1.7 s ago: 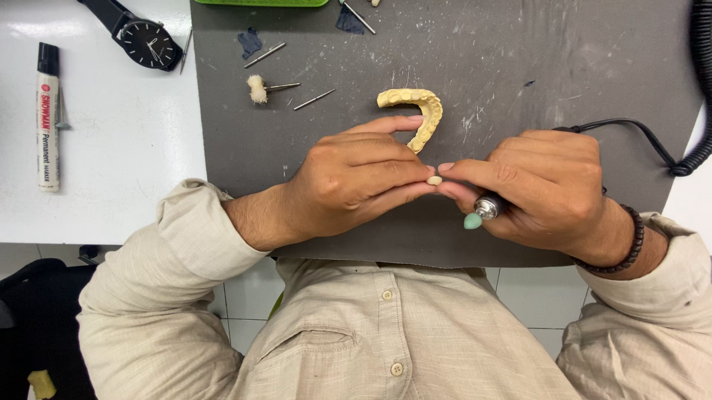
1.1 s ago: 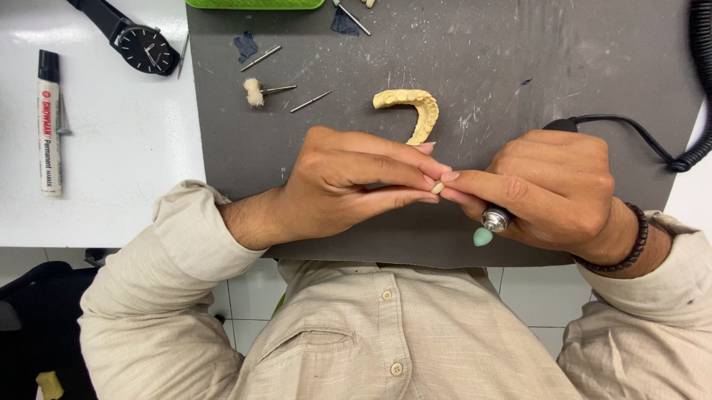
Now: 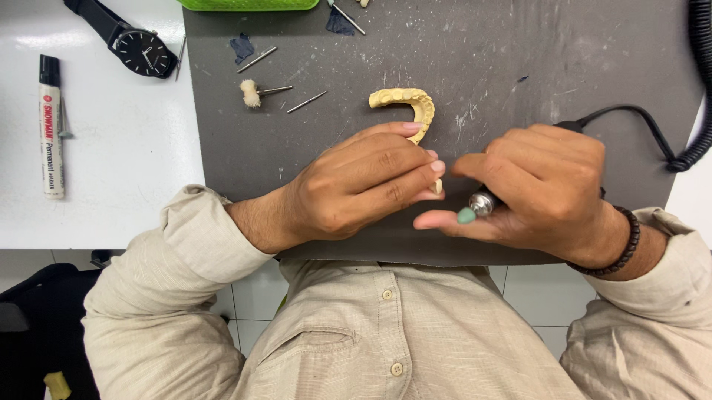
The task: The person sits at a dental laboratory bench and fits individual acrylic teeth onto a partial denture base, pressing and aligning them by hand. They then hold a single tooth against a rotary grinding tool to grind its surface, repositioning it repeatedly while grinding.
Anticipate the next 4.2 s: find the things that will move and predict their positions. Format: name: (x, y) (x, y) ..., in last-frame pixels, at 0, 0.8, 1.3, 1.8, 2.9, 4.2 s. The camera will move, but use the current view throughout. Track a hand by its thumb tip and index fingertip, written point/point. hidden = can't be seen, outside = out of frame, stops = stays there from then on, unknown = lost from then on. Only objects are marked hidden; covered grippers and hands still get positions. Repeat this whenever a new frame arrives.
small ivory acrylic tooth: (438, 187) (437, 198) (436, 201) stops
black rotary grinding handpiece with green bit: (521, 170) (531, 167) stops
left hand: (428, 199)/(439, 172) (425, 213)/(438, 187) stops
right hand: (424, 214)/(471, 172) (418, 222)/(501, 190) (419, 217)/(500, 186) (417, 215)/(502, 192) (417, 217)/(502, 184) (418, 221)/(499, 192)

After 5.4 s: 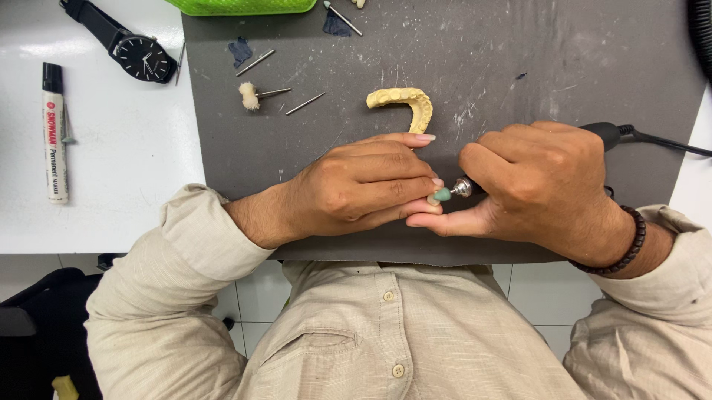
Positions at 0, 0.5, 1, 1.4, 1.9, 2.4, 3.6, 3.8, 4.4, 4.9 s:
small ivory acrylic tooth: (433, 201) (434, 194) (435, 199) (435, 203) (429, 199) (434, 186) (434, 200) (435, 208) (434, 215) (433, 215)
black rotary grinding handpiece with green bit: (531, 162) (539, 169) (539, 170) (537, 169) (534, 169) (509, 181) (511, 179) (531, 159) (531, 166) (528, 169)
left hand: (427, 211)/(435, 190) (426, 207)/(444, 186) (424, 211)/(446, 195) (424, 214)/(450, 197) (424, 210)/(432, 186) (421, 199)/(436, 172) (424, 201)/(434, 187) (424, 215)/(433, 206) (422, 221)/(427, 215) (422, 221)/(426, 215)
right hand: (418, 222)/(499, 188) (439, 198)/(502, 181) (443, 196)/(487, 176) (442, 199)/(483, 175) (440, 196)/(475, 173) (432, 194)/(446, 179) (431, 207)/(462, 187) (427, 210)/(499, 187) (422, 223)/(508, 200) (420, 222)/(504, 201)

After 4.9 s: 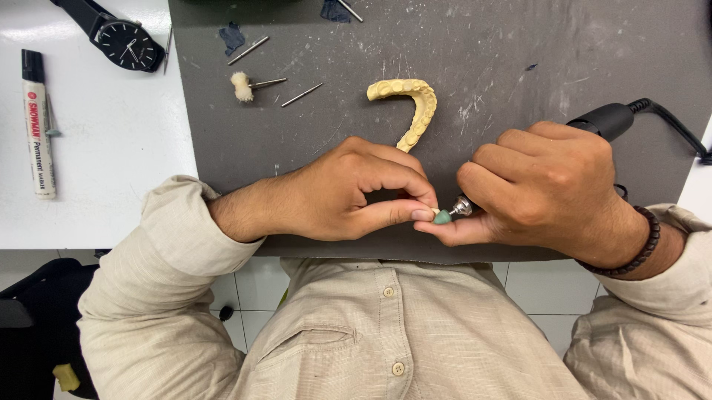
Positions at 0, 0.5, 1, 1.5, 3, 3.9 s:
small ivory acrylic tooth: (435, 211) (435, 214) (436, 189) (434, 190) (434, 199) (433, 205)
black rotary grinding handpiece with green bit: (534, 164) (535, 167) (538, 176) (534, 181) (535, 161) (535, 161)
left hand: (423, 217)/(428, 211) (421, 216)/(431, 208) (421, 194)/(430, 183) (423, 191)/(442, 181) (424, 200)/(425, 207) (422, 202)/(424, 205)
right hand: (422, 218)/(509, 198) (423, 226)/(510, 201) (441, 201)/(450, 172) (448, 204)/(444, 181) (418, 217)/(500, 188) (418, 214)/(505, 188)

